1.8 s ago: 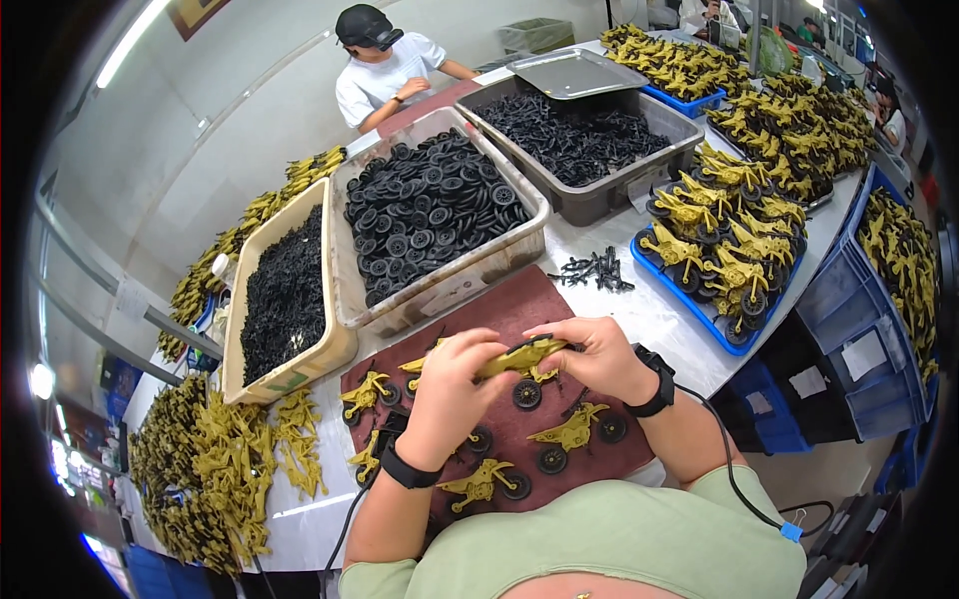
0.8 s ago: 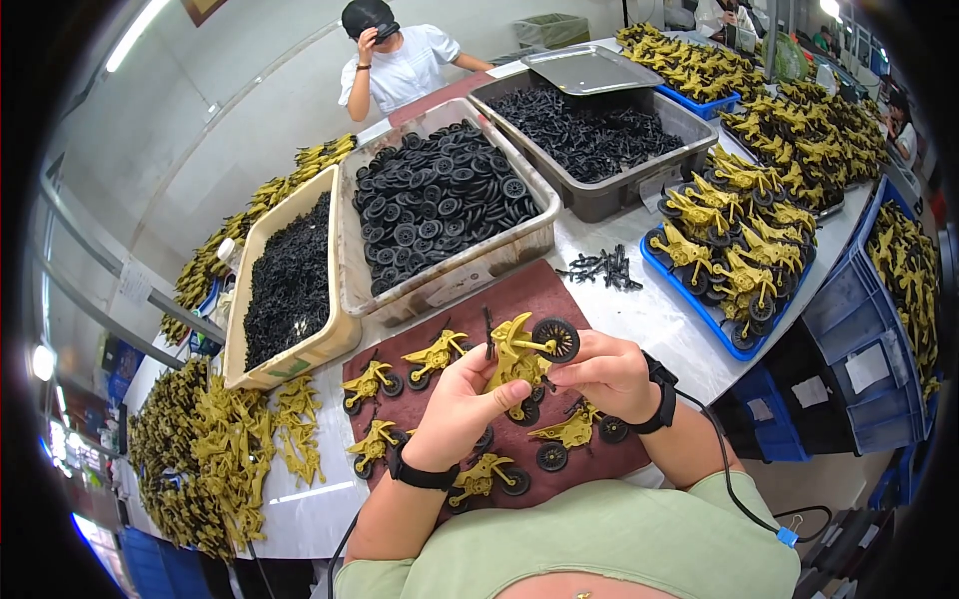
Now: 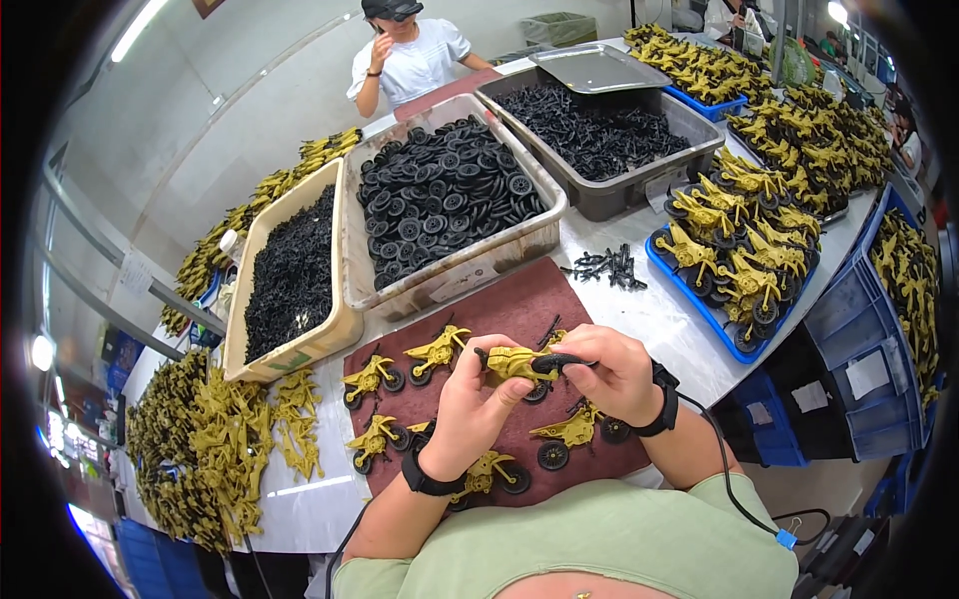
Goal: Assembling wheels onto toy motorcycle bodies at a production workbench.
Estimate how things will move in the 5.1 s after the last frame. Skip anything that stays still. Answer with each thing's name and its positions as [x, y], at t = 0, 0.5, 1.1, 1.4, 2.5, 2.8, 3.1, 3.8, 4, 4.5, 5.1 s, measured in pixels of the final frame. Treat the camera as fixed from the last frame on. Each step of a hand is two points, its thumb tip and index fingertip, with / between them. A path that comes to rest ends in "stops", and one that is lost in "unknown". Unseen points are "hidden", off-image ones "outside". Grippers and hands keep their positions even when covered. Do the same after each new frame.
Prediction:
yellow toy motorcycle: [518, 364] [516, 369] [525, 375] [521, 377] [450, 346] [443, 350] stops
yellow plastic fairing piece: hidden hidden hidden hidden hidden hidden [318, 452] [417, 367] [538, 362] hidden hidden
left hand: [532, 382]/[514, 346] [535, 388]/[507, 355] [541, 389]/[518, 357] [535, 394]/[521, 361] [449, 363]/[449, 347] [285, 401]/[289, 393] [321, 452]/[306, 446] [424, 398]/[406, 370] [536, 383]/[532, 353] [549, 378]/[546, 359] [544, 372]/[548, 352]
right hand: [558, 374]/[554, 351] [556, 379]/[553, 357] [564, 382]/[561, 362] [561, 378]/[558, 357] [613, 288]/[606, 275] [605, 288]/[596, 278] [616, 282]/[608, 276] [608, 285]/[600, 280] [606, 284]/[598, 278] unknown

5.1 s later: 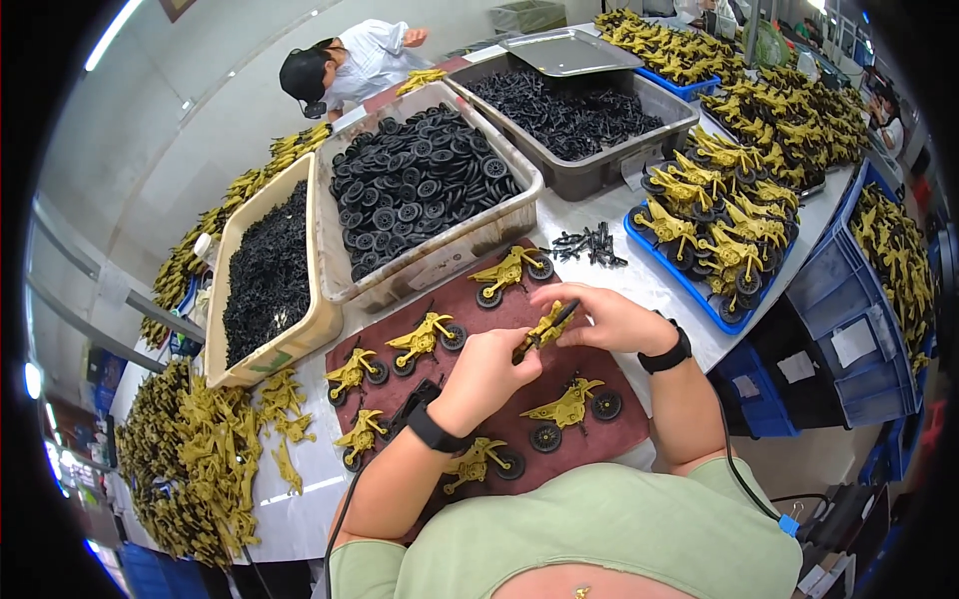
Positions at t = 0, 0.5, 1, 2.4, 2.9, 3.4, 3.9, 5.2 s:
yellow toy motorcycle: [547, 329] [537, 356] [523, 353] [542, 371] [514, 334] [500, 359] [503, 365] [524, 347]
yellow plastic fairing piece: hidden hidden hidden hidden hidden [286, 462] [286, 462] [281, 429]
left hand: [531, 353]/[534, 333] [527, 384]/[519, 356] [514, 388]/[508, 350] [519, 396]/[518, 365] [492, 376]/[511, 361] [484, 386]/[471, 346] [474, 378]/[471, 360] [323, 443]/[289, 415]
right hand: [565, 330]/[543, 305] [548, 365]/[527, 344] [533, 385]/[529, 334] [531, 406]/[539, 347] [558, 308]/[502, 332] [530, 360]/[511, 328] [533, 360]/[512, 334] [501, 379]/[487, 363]

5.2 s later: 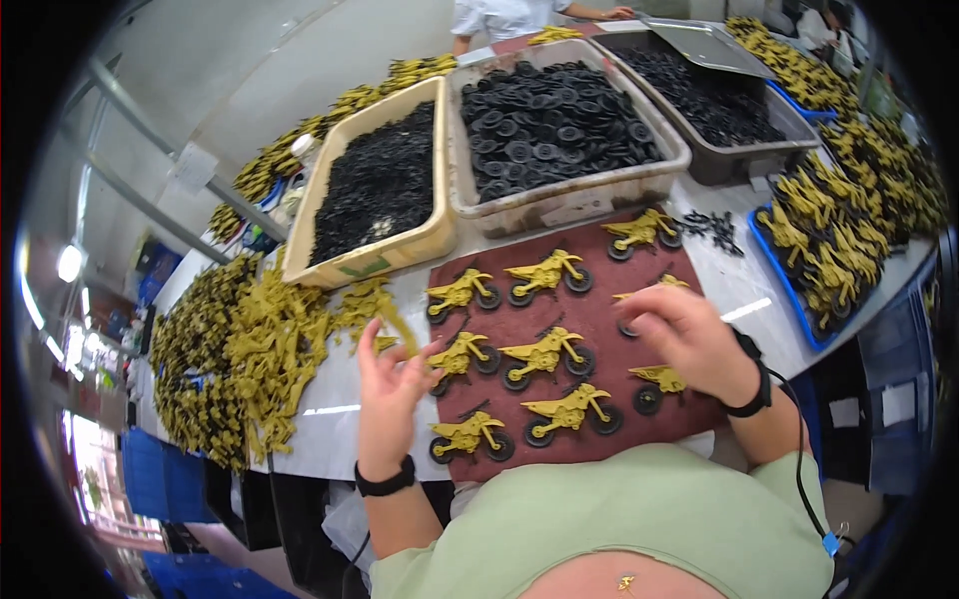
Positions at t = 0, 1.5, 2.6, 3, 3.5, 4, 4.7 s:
yellow toy motorcycle: [662, 382] [678, 374] [706, 377] [705, 377] [701, 358] [700, 366] [689, 387]
left hand: [417, 358]/[381, 322] [657, 398]/[659, 368] [679, 403]/[685, 378] [677, 406]/[682, 376] [667, 397]/[672, 361] [664, 402]/[671, 366] [661, 411]/[670, 378]
right hand: [637, 327]/[626, 309] [726, 335]/[733, 315] [699, 392]/[698, 360] [694, 400]/[694, 361] [685, 389]/[704, 391] [678, 392]/[699, 379] [669, 410]/[692, 367]

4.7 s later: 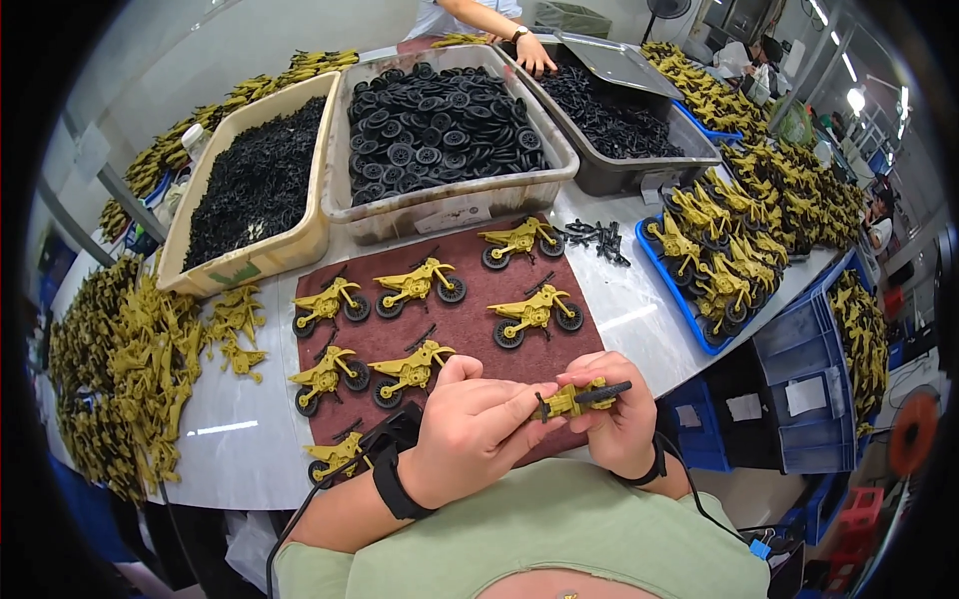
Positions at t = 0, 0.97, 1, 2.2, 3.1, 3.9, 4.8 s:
yellow toy motorcycle: [535, 313] [535, 313] [535, 313] [535, 313] [535, 313] [505, 335] [720, 202]
yellow toy motorcycle: [574, 400] [510, 380] [509, 380] [520, 386] [538, 383] [514, 322] [723, 193]
left hand: [546, 425]/[552, 391] [496, 403]/[478, 329] [495, 403]/[483, 335] [481, 379]/[475, 363] [484, 411]/[479, 377] [360, 375]/[362, 363] [327, 354]/[332, 344]
right hand: [554, 424]/[575, 379] [547, 389]/[543, 343] [545, 391]/[540, 347] [565, 375]/[540, 357] [570, 361]/[552, 357] [511, 345]/[522, 304] [708, 195]/[729, 199]

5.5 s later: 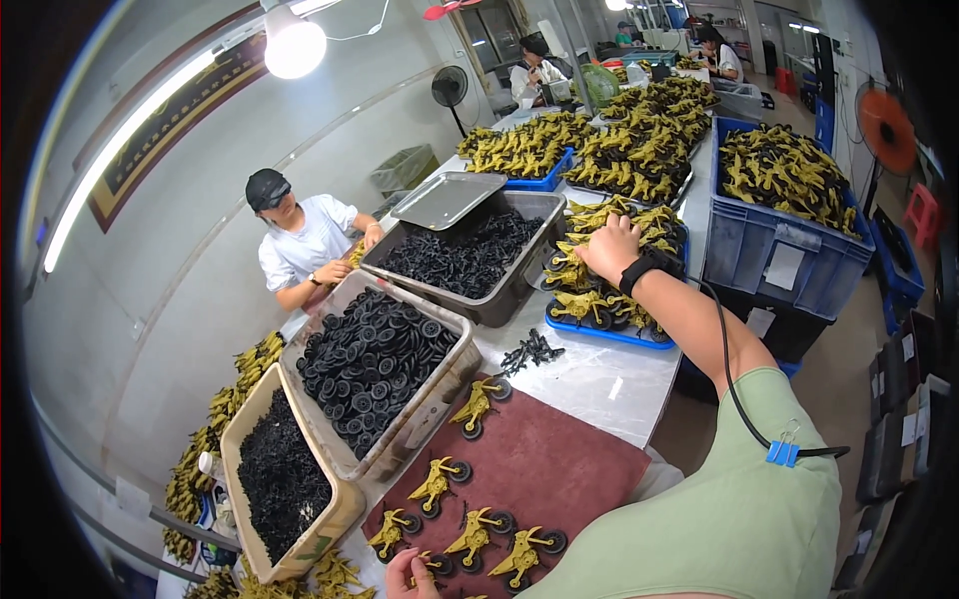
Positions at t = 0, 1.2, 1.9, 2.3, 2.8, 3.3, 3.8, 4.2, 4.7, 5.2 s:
yellow toy motorcycle: [478, 403] [485, 378] [657, 193] [651, 204] hidden hidden hidden hidden hidden hidden
yellow toy motorcycle: [477, 535] [477, 535] [477, 535] [477, 535] [477, 535] [482, 533] [627, 200] [649, 208] stops
left hand: [415, 561]/[414, 553] [452, 575]/[453, 569] [455, 555]/[452, 549] [454, 554]/[450, 547] [461, 561]/[455, 552] [472, 568]/[459, 552] [450, 573]/[446, 562] stops
right hand: [577, 253]/[600, 247] [498, 395]/[488, 356] [658, 185]/[666, 175] [647, 196]/[649, 193] [577, 226]/[568, 224] [489, 535]/[465, 506] [634, 204]/[645, 180] [654, 211]/[660, 195] [649, 207]/[659, 198] [645, 211]/[659, 192]

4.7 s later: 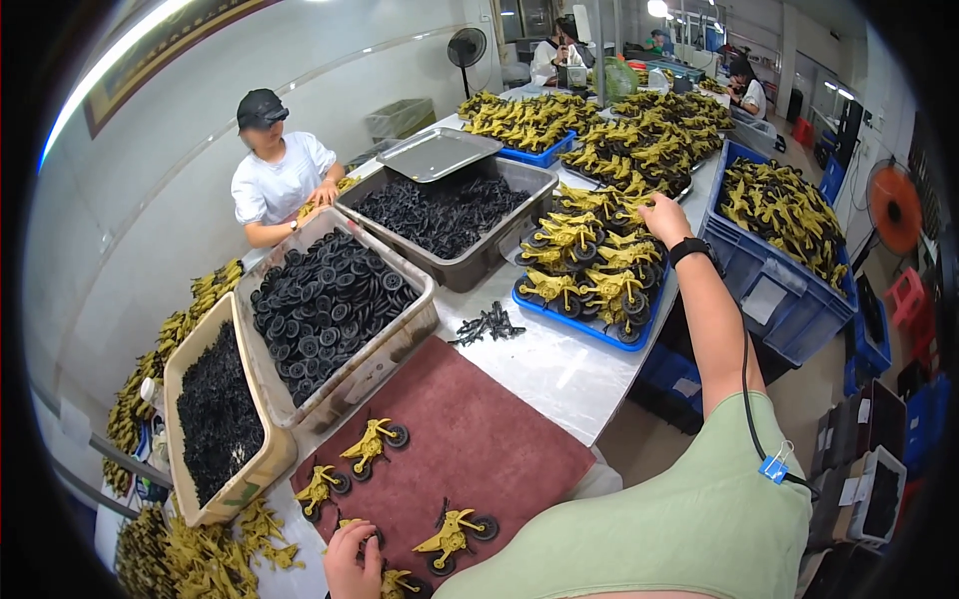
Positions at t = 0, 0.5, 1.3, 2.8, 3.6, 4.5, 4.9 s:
yellow toy motorcycle: [373, 443] [373, 443] [368, 450] [521, 430] [638, 235] hidden hidden
yellow toy motorcycle: [454, 535] [454, 535] [466, 524] [509, 443] [637, 246] hidden hidden
left hand: [374, 541]/[372, 530] [374, 545]/[375, 536] [475, 550]/[440, 507] [515, 474]/[488, 419] [464, 491]/[462, 469] [365, 569]/[350, 552] [351, 583]/[332, 562]
right hand: [641, 207]/[654, 201] [636, 210]/[655, 195] [390, 461]/[361, 429] [528, 444]/[509, 388] [621, 238]/[631, 223] [440, 544]/[402, 517] [440, 562]/[403, 557]

